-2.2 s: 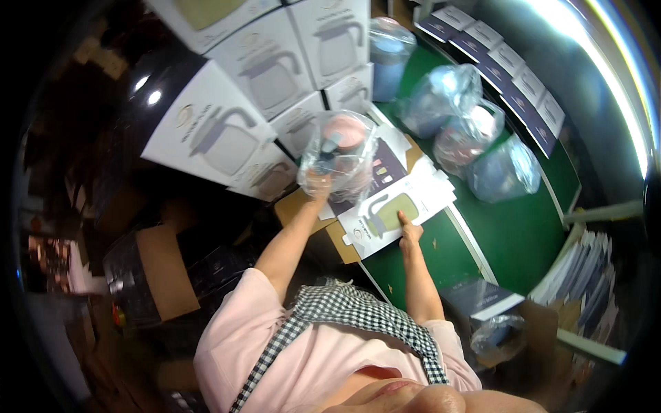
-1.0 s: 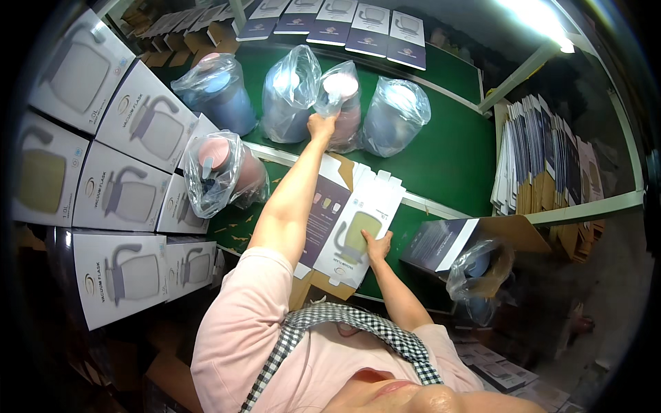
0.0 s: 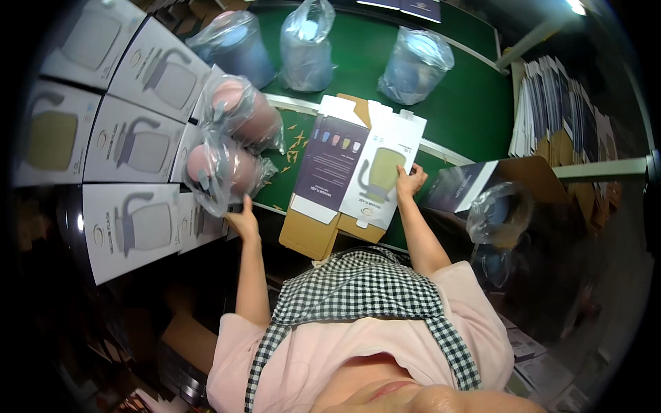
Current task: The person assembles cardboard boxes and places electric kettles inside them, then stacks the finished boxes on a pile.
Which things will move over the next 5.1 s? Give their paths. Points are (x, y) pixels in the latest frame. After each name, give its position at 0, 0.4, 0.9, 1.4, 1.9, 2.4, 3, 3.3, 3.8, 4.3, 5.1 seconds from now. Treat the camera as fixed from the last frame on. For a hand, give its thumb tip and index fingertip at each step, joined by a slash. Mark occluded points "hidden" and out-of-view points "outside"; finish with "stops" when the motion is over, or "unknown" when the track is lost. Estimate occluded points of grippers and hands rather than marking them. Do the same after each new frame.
purple and white flask box: (353, 170) (350, 152) (411, 178) (374, 194) (357, 190) (365, 182) (348, 168) (346, 176) (395, 164) (397, 191) (397, 144)
left hand: (245, 197)/(223, 202) (297, 147)/(293, 130) (380, 276)/(392, 207) (333, 150)/(344, 127) (306, 143)/(327, 132) (369, 181)/(343, 129) (345, 178)/(302, 132) (259, 189)/(260, 172) (355, 167)/(355, 156) (360, 187)/(358, 172) (376, 161)/(384, 151)
right hand: (399, 166)/(415, 167) (423, 151)/(426, 142) (478, 90)/(476, 91) (353, 167)/(396, 95) (362, 183)/(365, 162) (418, 159)/(416, 154) (394, 162)/(388, 165) (410, 182)/(437, 138) (391, 216)/(390, 199) (476, 186)/(475, 192) (364, 303)/(359, 301)

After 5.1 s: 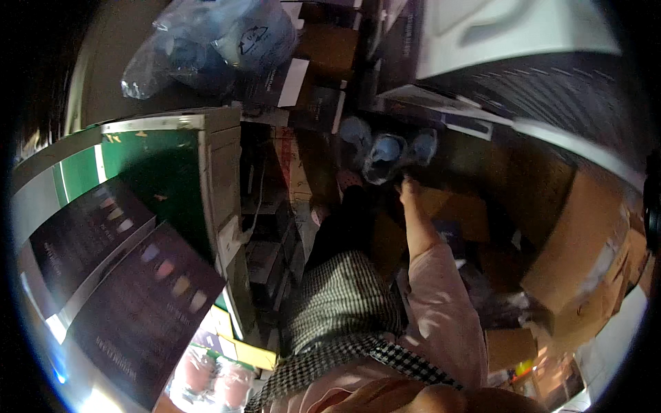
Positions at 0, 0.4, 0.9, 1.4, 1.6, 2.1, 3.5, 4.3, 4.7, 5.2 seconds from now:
purple and white flask box: (139, 315) (148, 338) (157, 289) (169, 332) (178, 356) outside (131, 360) (141, 376) (149, 370) (147, 373)
blue flask in plastic bag: (421, 148) (424, 146) (454, 170) hidden hidden (118, 409) (125, 367) hidden hidden hidden
left hand: (164, 328)/(153, 321) (165, 323)/(153, 317) (157, 343)/(142, 335) (186, 323)/(158, 307) (160, 343)/(151, 332) (164, 387)/(118, 399) (184, 358)/(151, 347) (195, 361)/(159, 366) (222, 359)/(171, 362) (198, 360)/(174, 352)
right hand: (408, 173)/(405, 177) (417, 150)/(412, 151) (461, 184)/(465, 178) unknown

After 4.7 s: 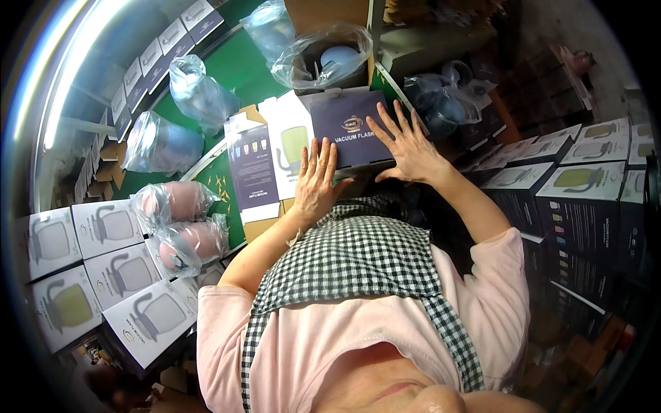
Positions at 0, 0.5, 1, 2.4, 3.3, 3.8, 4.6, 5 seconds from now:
purple and white flask box: (330, 60) (330, 60) (330, 60) (348, 33) (330, 47) (332, 43) (334, 37) (328, 37)
left hand: (349, 178)/(334, 147) (350, 163)/(348, 147) (340, 134)/(318, 113) (359, 66)/(333, 51) (317, 94)/(311, 76) (325, 78)/(309, 59) (321, 54)/(305, 44) (322, 59)/(307, 48)
right hand: (378, 168)/(371, 120) (371, 173)/(365, 169) (363, 173)/(360, 162) (358, 5)/(345, 13) (353, 90)/(344, 62) (360, 94)/(350, 54) (348, 75)/(341, 65) (348, 75)/(345, 63)

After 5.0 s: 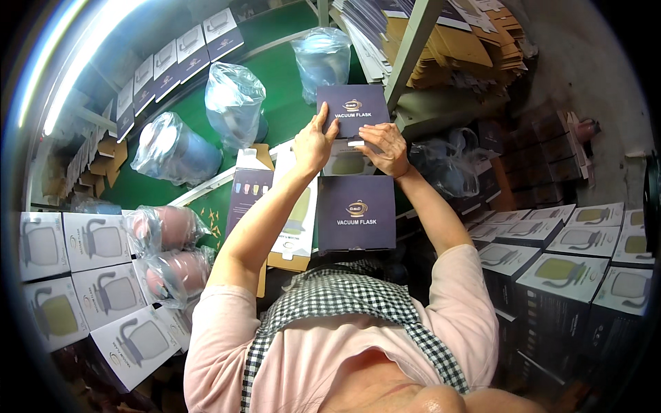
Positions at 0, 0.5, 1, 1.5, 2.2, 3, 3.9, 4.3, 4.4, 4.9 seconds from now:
purple and white flask box: (352, 119) (353, 126) (353, 126) (354, 128) (386, 119) (369, 114) stops
purple and white flask box: (274, 209) (274, 209) (274, 209) (274, 209) (274, 209) (258, 223) (249, 227) stops
blue flask in plastic bag: (236, 105) (236, 105) (236, 105) (236, 105) (236, 105) (236, 105) (217, 105) (99, 155) (103, 164) (155, 160)
blue flask in plastic bag: (322, 61) (322, 61) (322, 61) (322, 61) (322, 61) (322, 61) (325, 73) (233, 83) (220, 90) (206, 97)
left hand: (338, 123)/(324, 106) (338, 134)/(325, 113) (336, 135)/(324, 114) (334, 137)/(308, 114) (365, 138)/(357, 133) (236, 245)/(226, 250) (231, 113)/(231, 117) (120, 182)/(122, 181) (121, 191)/(121, 190) (166, 177)/(160, 193)
right hand: (361, 148)/(361, 136) (358, 158)/(358, 147) (357, 160)/(359, 153) (356, 159)/(355, 151) (416, 117)/(415, 108) (313, 138)/(322, 117) (325, 62)/(339, 64) (238, 83)/(249, 77) (221, 95)/(232, 89) (211, 132)/(225, 116)

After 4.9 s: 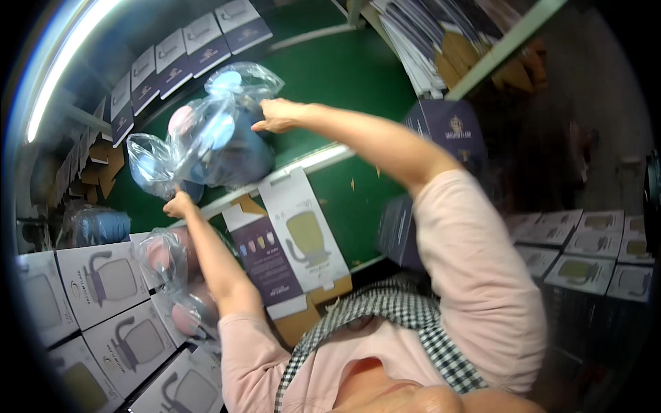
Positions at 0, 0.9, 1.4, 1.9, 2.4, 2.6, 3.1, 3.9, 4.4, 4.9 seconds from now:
purple and white flask box: (399, 231) (433, 188) (382, 184) (415, 150) (424, 148) stops
purple and white flask box: (447, 134) (444, 125) (399, 106) (410, 83) stops
purple and white flask box: (287, 246) (287, 246) (287, 246) (287, 246) (289, 242) (293, 243) (288, 252) (322, 273) (256, 259) (272, 230)
blue flask in plastic bag: (163, 168) (180, 158) stops
blue flask in plastic bag: (243, 91) (274, 85) stops
left hand: (176, 188)/(169, 206) (399, 151)/(402, 152) (338, 146)/(350, 155) (366, 130)/(352, 137) (272, 245)/(243, 256) (273, 251)/(250, 257) (270, 300)/(254, 295) (271, 282)/(238, 257) (232, 256)/(217, 240) (261, 215)/(199, 216)
right hand: (248, 135)/(261, 115) (477, 145)/(462, 137) (455, 135)/(439, 122) (451, 112)/(439, 111) (321, 228)/(329, 214) (322, 221)/(333, 207) (390, 94)/(343, 81) (322, 249)/(283, 159) (281, 270)/(245, 238) (284, 186)/(275, 166)

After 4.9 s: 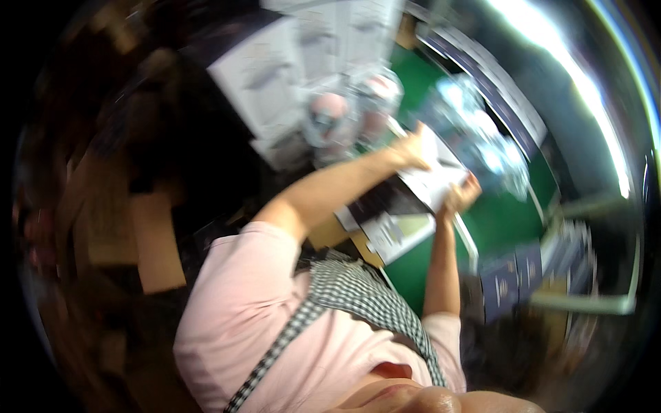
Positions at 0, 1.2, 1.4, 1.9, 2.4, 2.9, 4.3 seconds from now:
purple and white flask box: (423, 178) (458, 246) (435, 258) (435, 225) (439, 151) (438, 207) (452, 298)
blue flask in plastic bag: (344, 337) (344, 337) (344, 337) (344, 337) (327, 333) (330, 345) (471, 290)
left hand: (430, 168)/(414, 121) (434, 239)/(453, 213) (421, 223)/(440, 217) (444, 180)/(450, 171) (437, 132)/(440, 121) (431, 162)/(441, 152) (450, 269)/(469, 264)
right hand: (455, 182)/(468, 173) (416, 271)/(419, 266) (399, 276)/(406, 271) (333, 325)/(332, 326) (333, 325)/(335, 316) (323, 337)/(317, 340) (463, 323)/(473, 327)

